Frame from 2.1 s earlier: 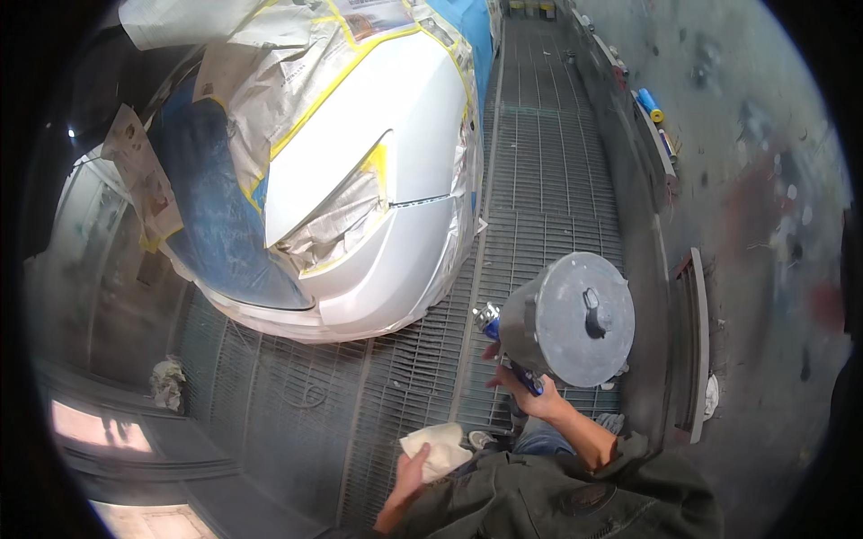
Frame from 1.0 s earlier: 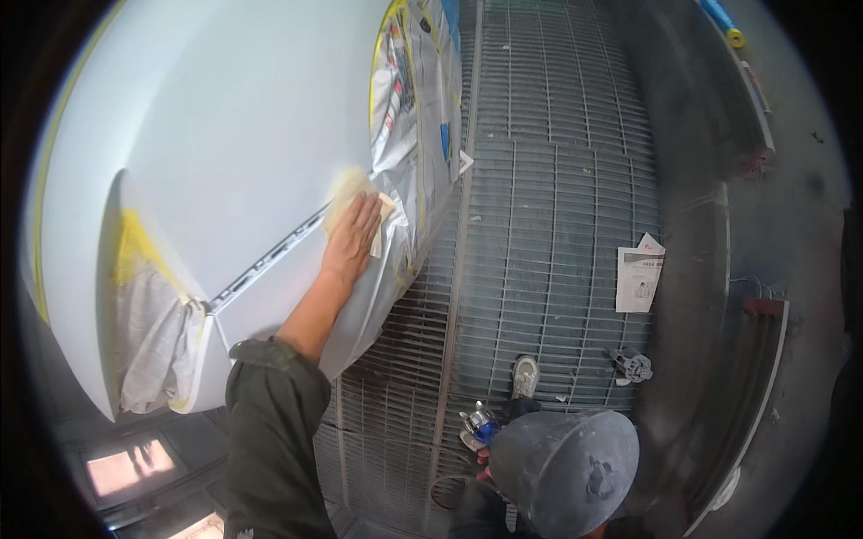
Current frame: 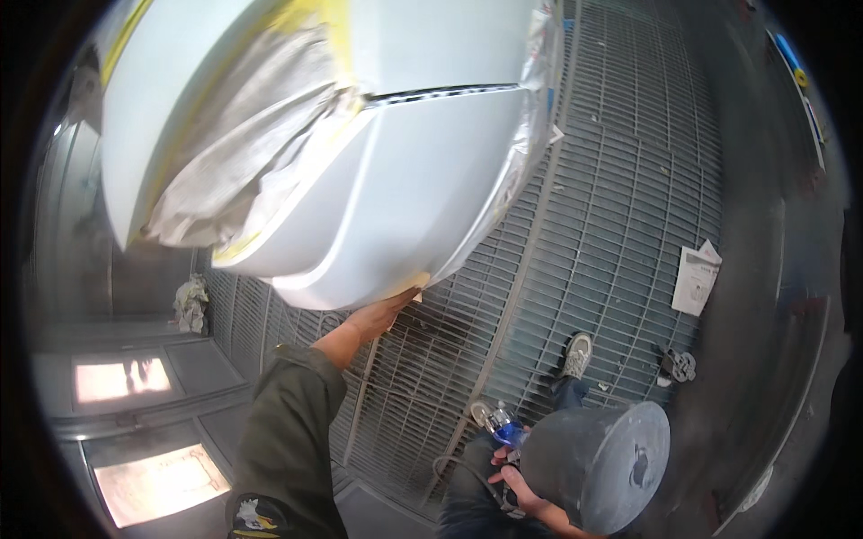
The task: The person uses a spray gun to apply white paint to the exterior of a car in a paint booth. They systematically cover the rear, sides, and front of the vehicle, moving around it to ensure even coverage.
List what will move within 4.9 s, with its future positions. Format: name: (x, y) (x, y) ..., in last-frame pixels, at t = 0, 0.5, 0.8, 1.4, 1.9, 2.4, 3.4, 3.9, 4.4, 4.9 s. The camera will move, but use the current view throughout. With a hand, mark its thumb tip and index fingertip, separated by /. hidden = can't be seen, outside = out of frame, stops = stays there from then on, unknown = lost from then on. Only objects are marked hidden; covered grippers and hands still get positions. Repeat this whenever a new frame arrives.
blue spray gun with gray cup: (546, 455) (557, 448) (544, 453) (560, 413) (505, 459) (267, 392) (118, 301) (124, 271) (134, 236) (137, 221)
cream wiping cloth: (410, 286) (254, 312) (417, 219) (335, 295) (460, 289) (288, 451) (298, 460) (221, 407) (207, 363) (182, 300)
gray air hose: (450, 459) (398, 480) (382, 489) (420, 483) (395, 479) (341, 514) (284, 406) (222, 357) (213, 325) (194, 306)
left hand: (389, 318)/(408, 300) (267, 318)/(280, 313) (443, 238)/(417, 190) (335, 292)/(340, 288) (445, 302)/(465, 288) (282, 459)/(287, 445) (291, 455)/(297, 459) (217, 405)/(219, 409) (203, 367)/(204, 368) (185, 322)/(187, 325)
right hand: (506, 468)/(524, 429) (501, 473)/(497, 452) (509, 472)/(507, 454) (536, 458)/(546, 456) (484, 471)/(494, 454) (295, 430)/(291, 410) (129, 318)/(126, 307) (131, 285)/(130, 278) (136, 246)/(139, 245) (138, 236)/(140, 226)

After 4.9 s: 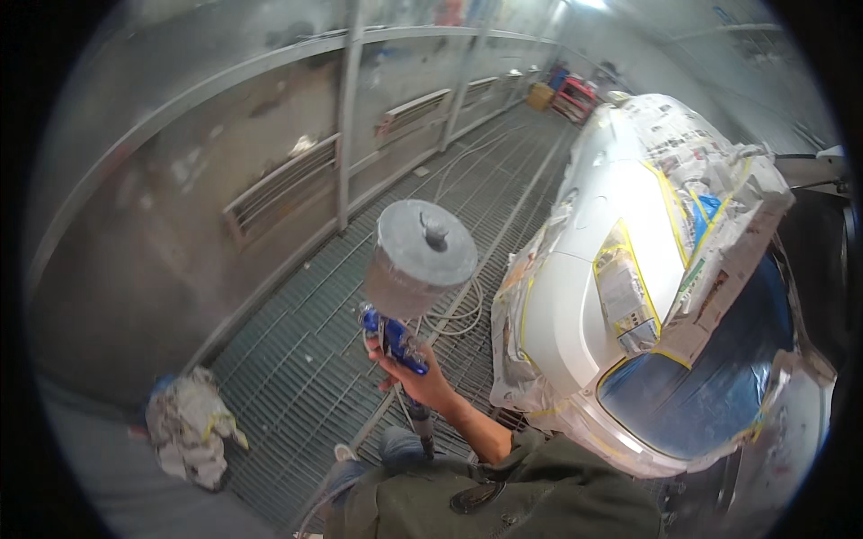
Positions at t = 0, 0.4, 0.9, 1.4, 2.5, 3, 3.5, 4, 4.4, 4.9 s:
blue spray gun with gray cup: (402, 303) (433, 243) (478, 173) (504, 143) (549, 101) (559, 93) (572, 93) (579, 97) (569, 88) (567, 84)
cream wiping cloth: (335, 502) (248, 376) (365, 158) (442, 102) (516, 79) (533, 76) (553, 73) (548, 94) stops
gray air hose: (324, 501) (316, 373) (381, 186) (440, 111) (515, 82) (532, 77) (551, 75) (549, 101) (557, 97) (557, 96)
left hand: (302, 532)/(296, 533) (238, 356)/(233, 354) (364, 144)/(355, 148) (444, 96)/(441, 95) (518, 77)/(516, 76) (537, 75)/(534, 74) (554, 72)/(553, 71) (553, 96)/(557, 97) (554, 88)/(552, 93) (553, 89)/(550, 92)
right hand: (382, 356)/(384, 318) (400, 272)/(402, 263) (443, 184)/(447, 179) (477, 144)/(486, 145) (538, 99)/(538, 102) (550, 91)/(551, 94) (564, 92)/(565, 93) (573, 96)/(576, 100) (566, 88)/(568, 93) (564, 84)/(566, 89)

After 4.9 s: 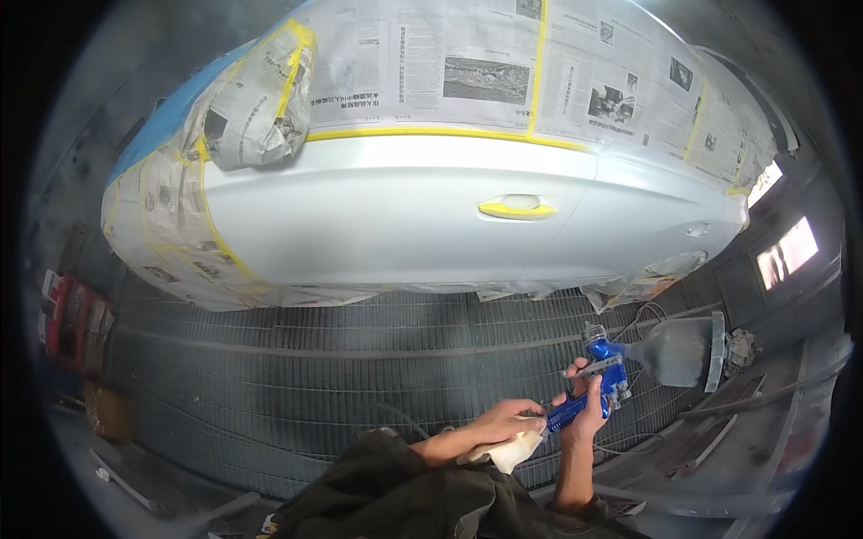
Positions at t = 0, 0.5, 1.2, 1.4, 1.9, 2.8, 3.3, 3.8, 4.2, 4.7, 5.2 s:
blue spray gun with gray cup: (623, 356) (623, 364) (673, 413) (669, 426) (665, 431) (649, 386) (598, 358) (598, 323) (517, 344) (459, 331) (427, 319)
cream wiping cloth: (512, 447) (505, 443) (460, 435) (441, 427) (434, 425) (526, 456) (474, 433) (350, 406) (354, 367) (362, 384) (366, 386)
gray air hose: (402, 415) (458, 442) (500, 449) (494, 452) (493, 455) (479, 433) (444, 435) (417, 422) (408, 371) (396, 370) (392, 368)
left hand: (542, 421)/(544, 419) (541, 424)/(542, 423) (477, 426)/(465, 427) (455, 405)/(440, 415) (446, 403)/(434, 413) (570, 434)/(571, 422) (518, 419)/(524, 409) (380, 411)/(371, 403) (361, 368)/(357, 362) (367, 382)/(363, 377) (369, 383)/(366, 376)
right hand: (600, 375)/(589, 358) (590, 383)/(595, 361) (650, 409)/(648, 406) (648, 422)/(648, 421) (648, 426)/(645, 429) (633, 397)/(627, 381) (580, 374)/(570, 357) (580, 338)/(576, 322) (496, 349)/(500, 344) (443, 339)/(444, 335) (415, 334)/(415, 331)

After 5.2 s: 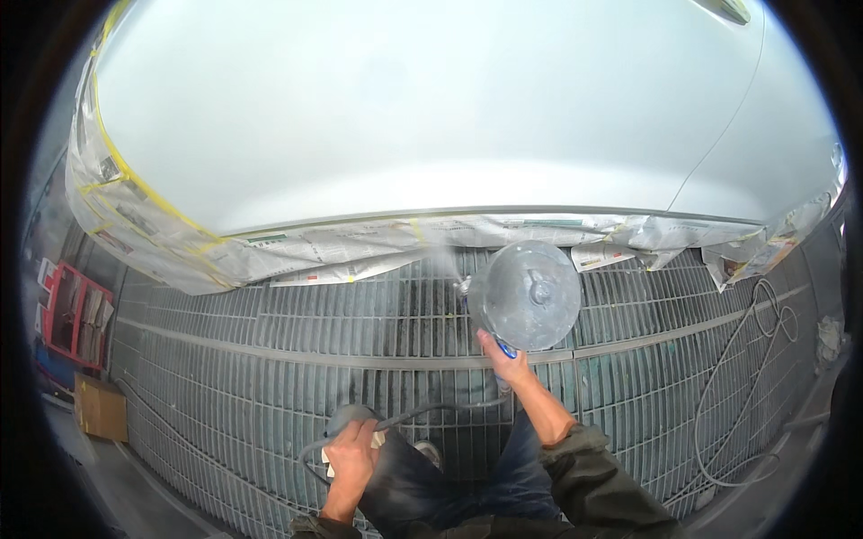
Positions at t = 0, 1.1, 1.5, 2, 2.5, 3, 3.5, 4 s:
blue spray gun with gray cup: (506, 307) (691, 268) (566, 247) (537, 220) (689, 229) (717, 229) (575, 205) (522, 175)
cream wiping cloth: (374, 441) (412, 418) (346, 433) (332, 419) (397, 399) (391, 392) (299, 405) (292, 405)
gray air hose: (431, 407) (502, 388) (431, 411) (423, 398) (501, 375) (505, 366) (402, 388) (394, 386)
left hand: (381, 435)/(374, 423) (423, 414)/(414, 402) (358, 426)/(347, 416) (346, 415)/(333, 403) (408, 401)/(398, 386) (406, 394)/(394, 380) (313, 401)/(300, 391) (305, 400)/(292, 391)
right hand: (481, 337)/(481, 332) (662, 283)/(655, 296) (533, 293)/(537, 283) (505, 267)/(510, 263) (661, 252)/(658, 267) (690, 248)/(683, 259) (530, 254)/(540, 231) (480, 231)/(492, 235)

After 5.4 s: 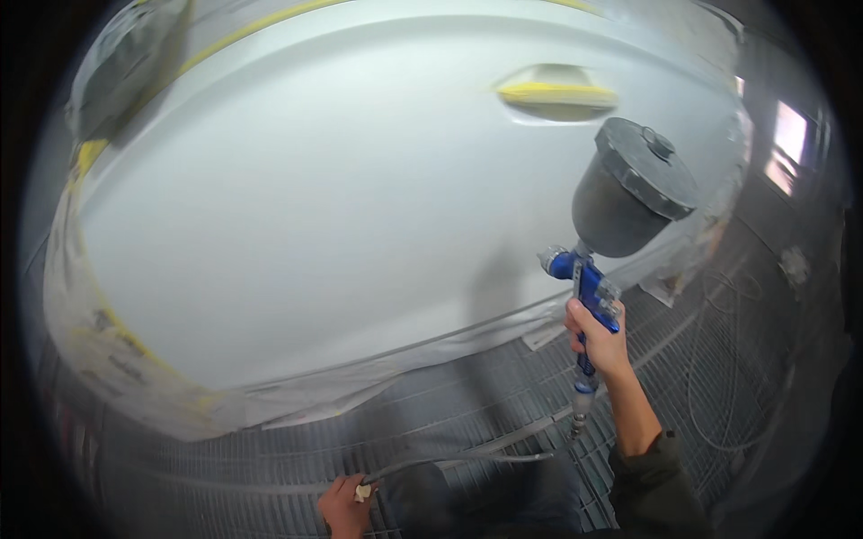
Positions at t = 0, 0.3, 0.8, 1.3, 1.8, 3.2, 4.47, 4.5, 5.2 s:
blue spray gun with gray cup: (588, 256) (548, 257) (576, 223) (674, 206) (701, 198) (699, 165) (635, 90) (642, 91) (727, 80)
cream wiping cloth: (363, 493) (360, 508) (373, 503) (462, 456) (465, 455) (494, 494) outside outside (647, 403)
gray air hose: (452, 457) (457, 469) (487, 453) (567, 406) (569, 387) (608, 407) (576, 440) (584, 438) (707, 306)
left hand: (376, 489)/(360, 480) (372, 501)/(357, 492) (378, 496)/(371, 490) (467, 451)/(461, 435) (481, 447)/(469, 436) (521, 484)/(494, 481) outside/(417, 538) outside/(424, 536) (662, 394)/(639, 386)
right hand: (571, 299)/(572, 317) (541, 308)/(542, 320) (569, 270)/(573, 290) (664, 237)/(666, 252) (689, 221)/(688, 231) (694, 185)/(697, 200) (640, 110)/(639, 127) (646, 110)/(648, 127) (728, 92)/(728, 102)

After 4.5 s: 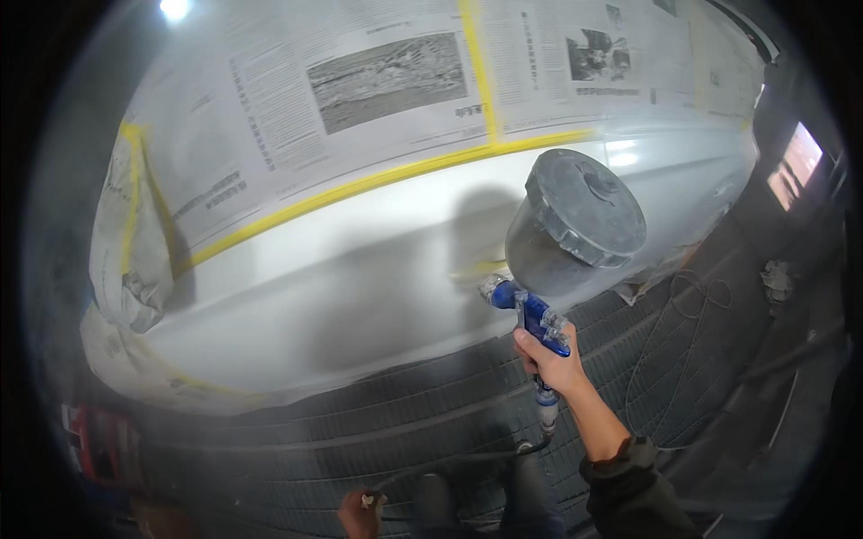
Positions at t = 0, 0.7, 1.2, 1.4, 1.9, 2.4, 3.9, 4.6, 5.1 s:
blue spray gun with gray cup: (539, 286) (703, 213) (604, 205) (534, 205) (658, 151) (703, 139) (763, 152) (735, 155) (688, 176)
cream wiping cloth: (368, 500) (459, 472) (405, 488) (393, 494) (457, 459) (567, 407) (712, 308) (661, 388) (612, 460)
gray air hose: (456, 459) (559, 413) (515, 459) (504, 469) (568, 424) (647, 369) (748, 289) (701, 340) (646, 384)
left hand: (378, 500)/(372, 493) (472, 470)/(460, 463) (419, 488)/(408, 481) (401, 492)/(394, 489) (465, 459)/(458, 454) (576, 402)/(568, 397) (718, 310)/(711, 303) (668, 384)/(659, 380) (616, 451)/(607, 452)
right hand: (514, 331)/(519, 332) (689, 238)/(686, 244) (600, 256)/(607, 269) (542, 266)/(551, 279) (659, 188)/(666, 201) (708, 167)/(711, 172) (764, 165)/(765, 168) (738, 178)/(741, 183) (699, 208)/(692, 215)

